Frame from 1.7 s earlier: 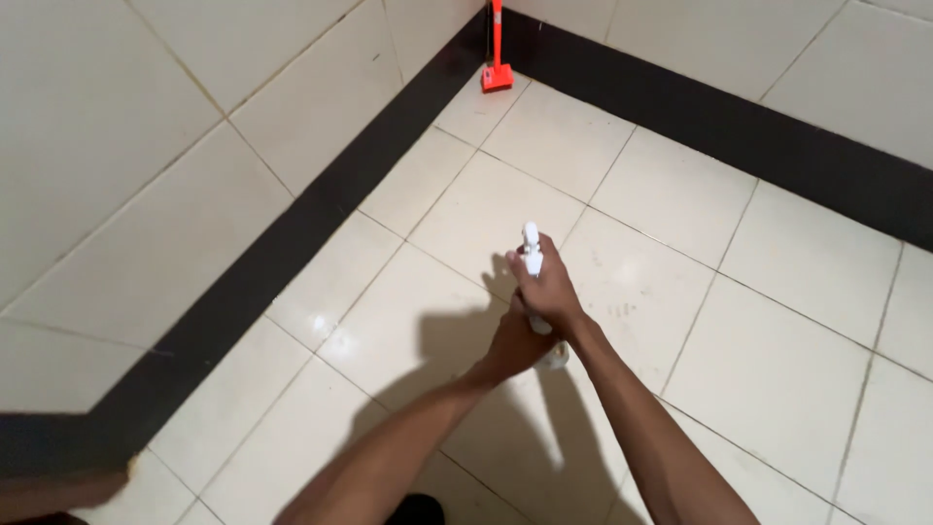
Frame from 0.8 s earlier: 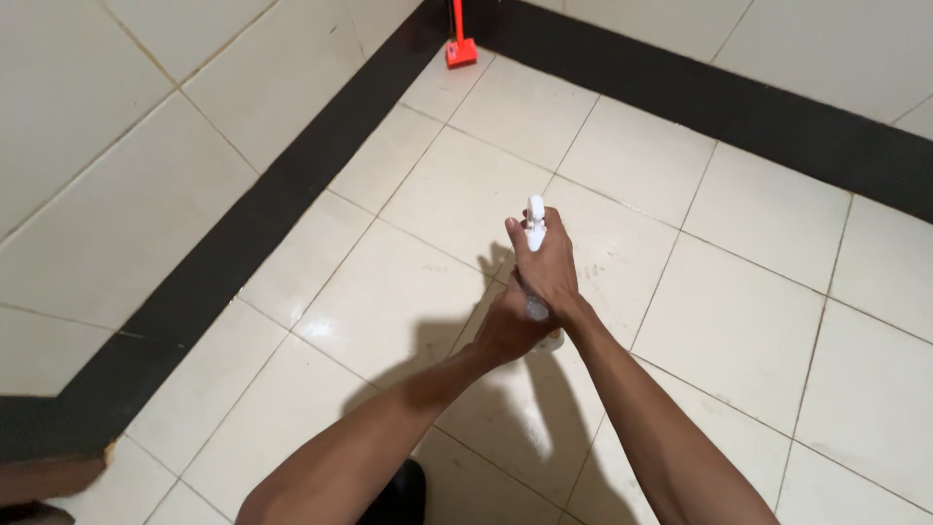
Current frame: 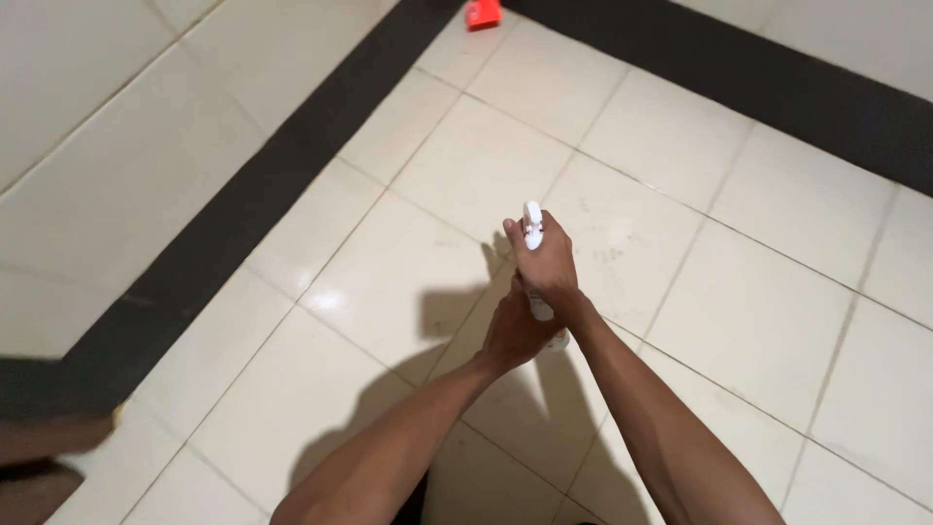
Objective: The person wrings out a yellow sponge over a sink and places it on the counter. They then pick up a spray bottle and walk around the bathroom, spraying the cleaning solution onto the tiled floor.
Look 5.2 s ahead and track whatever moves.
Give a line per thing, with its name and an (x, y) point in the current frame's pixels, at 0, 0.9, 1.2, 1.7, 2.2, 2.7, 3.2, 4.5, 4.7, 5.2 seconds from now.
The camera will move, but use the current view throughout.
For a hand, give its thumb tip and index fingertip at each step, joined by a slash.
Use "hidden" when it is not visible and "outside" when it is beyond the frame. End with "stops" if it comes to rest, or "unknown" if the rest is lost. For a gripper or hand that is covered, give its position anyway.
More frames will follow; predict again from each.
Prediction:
white spray bottle: (541, 292) (658, 328) (612, 326) (621, 323) (730, 326) (747, 366) (737, 357) (909, 515) (921, 523) outside
left hand: (570, 320)/(531, 271) (684, 357)/(652, 295) (642, 355)/(604, 304) (645, 356)/(619, 306) (725, 372)/(738, 298) (745, 414)/(754, 343) (718, 395)/(733, 343) outside/(902, 498) outside/(915, 502) outside
right hand: (508, 222)/(522, 236) (649, 245)/(656, 261) (589, 250)/(601, 265) (616, 250)/(622, 264) (786, 274)/(770, 291) (800, 326)/(785, 332) (796, 331)/(777, 336) outside outside outside

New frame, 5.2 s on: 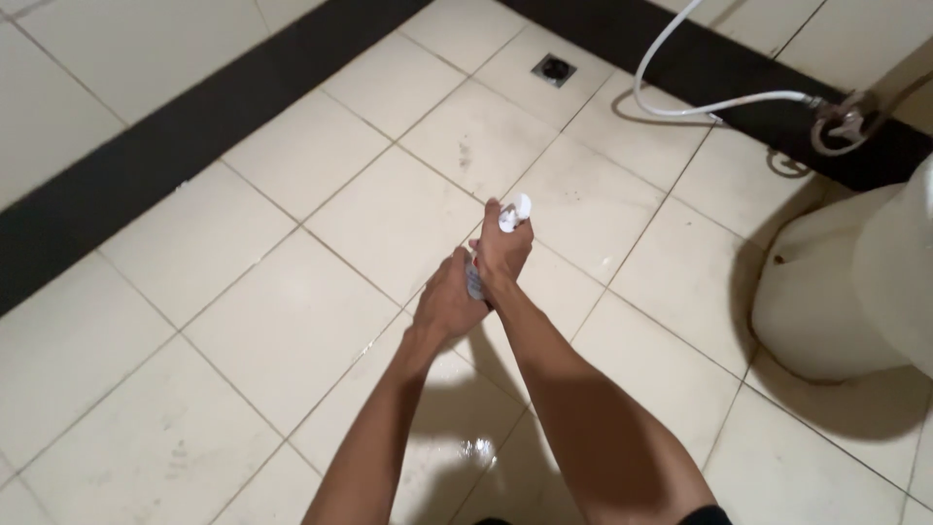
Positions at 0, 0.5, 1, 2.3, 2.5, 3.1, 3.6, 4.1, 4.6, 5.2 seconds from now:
white spray bottle: (480, 274) (479, 271) (460, 276) (494, 291) (519, 303) (462, 299) (361, 317) (265, 396) outside outside
left hand: (502, 297)/(470, 260) (505, 297)/(474, 263) (485, 296)/(450, 258) (520, 317)/(492, 279) (544, 331)/(522, 295) (489, 321)/(453, 281) (387, 329)/(353, 308) (295, 391)/(250, 386) outside outside
right hand: (493, 199)/(496, 215) (474, 201)/(480, 212) (439, 205)/(450, 231) (505, 227)/(508, 236) (537, 244)/(539, 254) (460, 237)/(467, 239) (320, 254)/(337, 256) (183, 364)/(205, 359) outside outside

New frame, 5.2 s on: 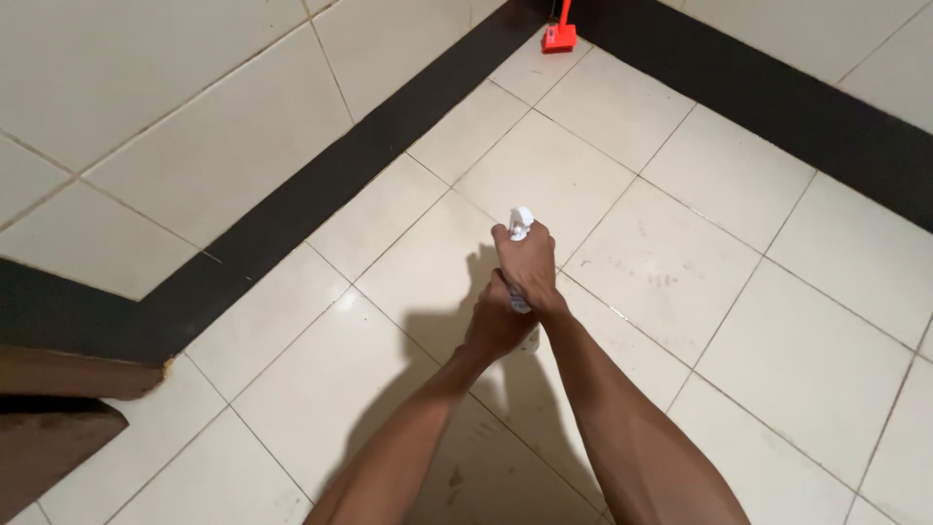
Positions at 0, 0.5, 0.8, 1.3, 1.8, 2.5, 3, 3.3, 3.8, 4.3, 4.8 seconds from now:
white spray bottle: (520, 293) (563, 310) (565, 300) (571, 271) (586, 306) (639, 332) (648, 325) (579, 301) (468, 316) (471, 364) (508, 363)
left hand: (546, 306)/(516, 279) (586, 328)/(559, 298) (585, 319)/(561, 292) (589, 291)/(572, 255) (600, 332)/(595, 301) (647, 364)/(639, 325) (664, 356)/(647, 319) (604, 315)/(589, 293) (497, 325)/(453, 295) (501, 371)/(462, 359) (531, 379)/(504, 360)
right hand: (499, 231)/(504, 246) (556, 244)/(564, 259) (564, 233)/(570, 243) (576, 203)/(579, 222) (607, 246)/(616, 255) (678, 283)/(675, 295) (662, 266)/(659, 275) (558, 250)/(562, 242) (426, 276)/(441, 260) (430, 315)/(446, 319) (486, 306)/(496, 317)

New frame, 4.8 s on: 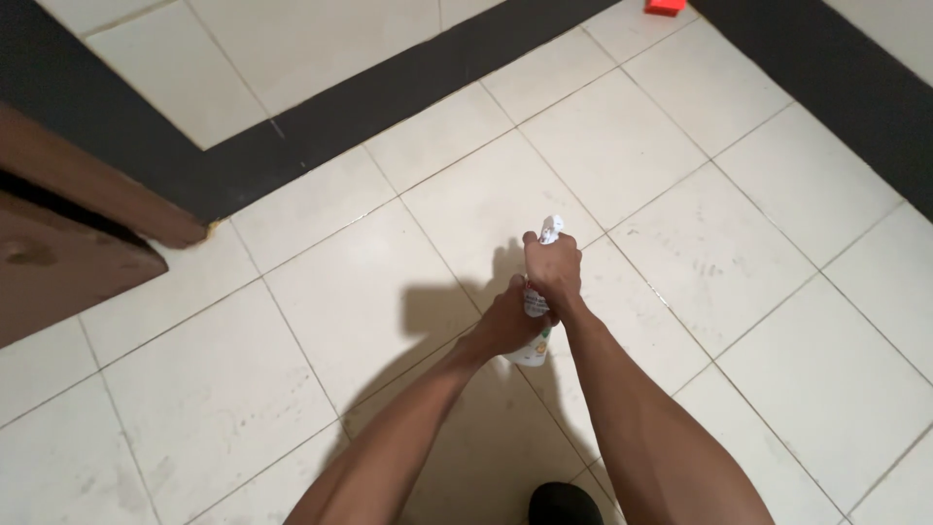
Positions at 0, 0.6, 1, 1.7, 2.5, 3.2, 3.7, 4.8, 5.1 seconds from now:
white spray bottle: (536, 298) (442, 304) (359, 357) (331, 383) outside outside outside outside outside
left hand: (556, 317)/(532, 296) (469, 315)/(431, 300) (389, 357)/(349, 346) (356, 387)/(316, 381) outside outside outside outside outside
right hand: (529, 237)/(536, 252) (405, 250)/(413, 254) (312, 307)/(336, 315) (270, 344)/(297, 349) outside outside outside outside/(171, 505) outside

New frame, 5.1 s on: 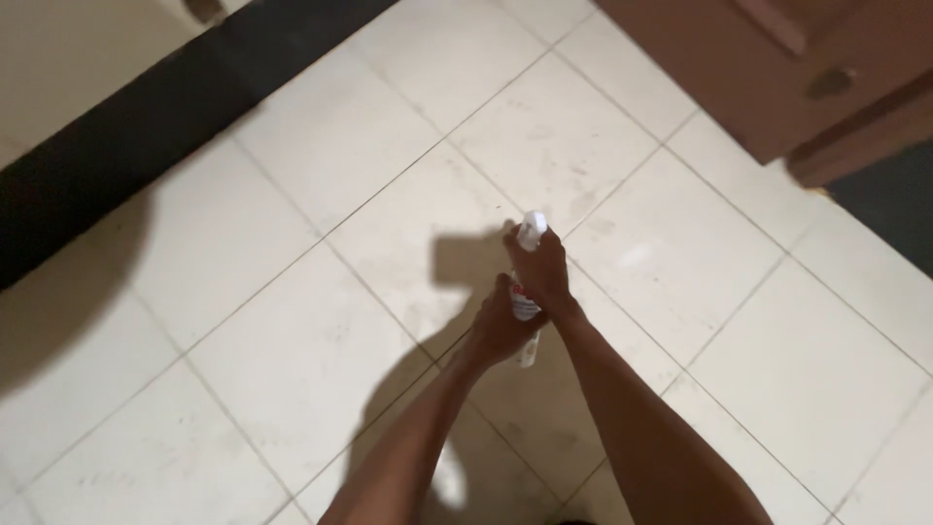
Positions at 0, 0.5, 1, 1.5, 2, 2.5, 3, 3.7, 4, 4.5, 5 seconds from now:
white spray bottle: (525, 296) (466, 344) (442, 349) (364, 394) (322, 427) (496, 345) (460, 365) (326, 475) outside outside outside
left hand: (553, 314)/(517, 284) (496, 359)/(450, 333) (476, 358)/(432, 326) (396, 397)/(349, 380) (355, 424)/(309, 410) (528, 359)/(488, 320) (489, 376)/(466, 350) (352, 472)/(310, 452) outside outside outside
right hand: (507, 232)/(514, 238) (434, 275)/(447, 284) (400, 274)/(418, 285) (295, 352)/(311, 351) (236, 392)/(272, 393) (441, 275)/(468, 287) (396, 320)/(412, 318) (230, 481)/(260, 451) outside outside outside

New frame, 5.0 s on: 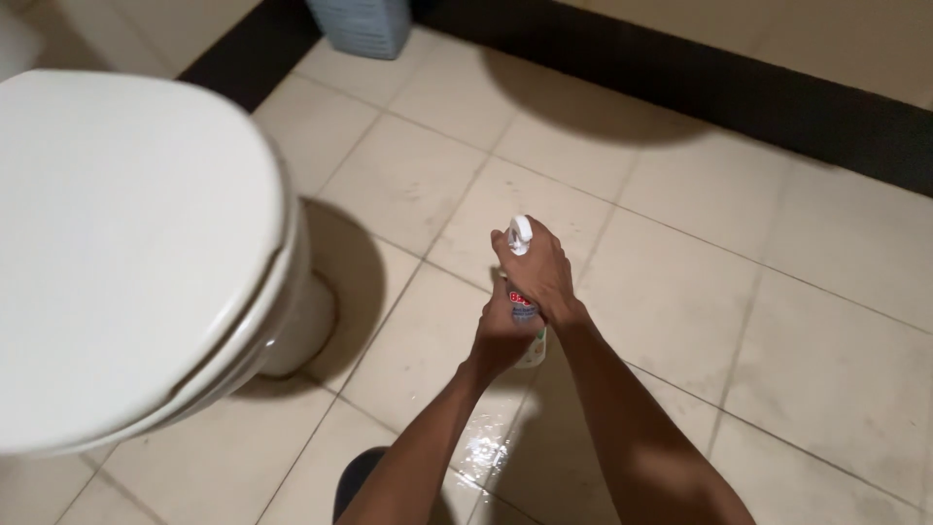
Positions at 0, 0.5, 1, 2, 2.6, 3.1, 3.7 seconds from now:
white spray bottle: (525, 300) (640, 319) (604, 326) (682, 339) (881, 467) (910, 395) (930, 288)
left hand: (544, 313)/(525, 275) (663, 340)/(647, 300) (633, 343)/(625, 304) (699, 364)/(692, 330) (900, 502)/(909, 472) (918, 418)/(931, 386) (931, 308)/outside
right hand: (497, 233)/(512, 243) (627, 245)/(634, 262) (583, 263)/(592, 276) (717, 270)/(729, 296) outside/(925, 436) (930, 353)/outside outside/(931, 260)

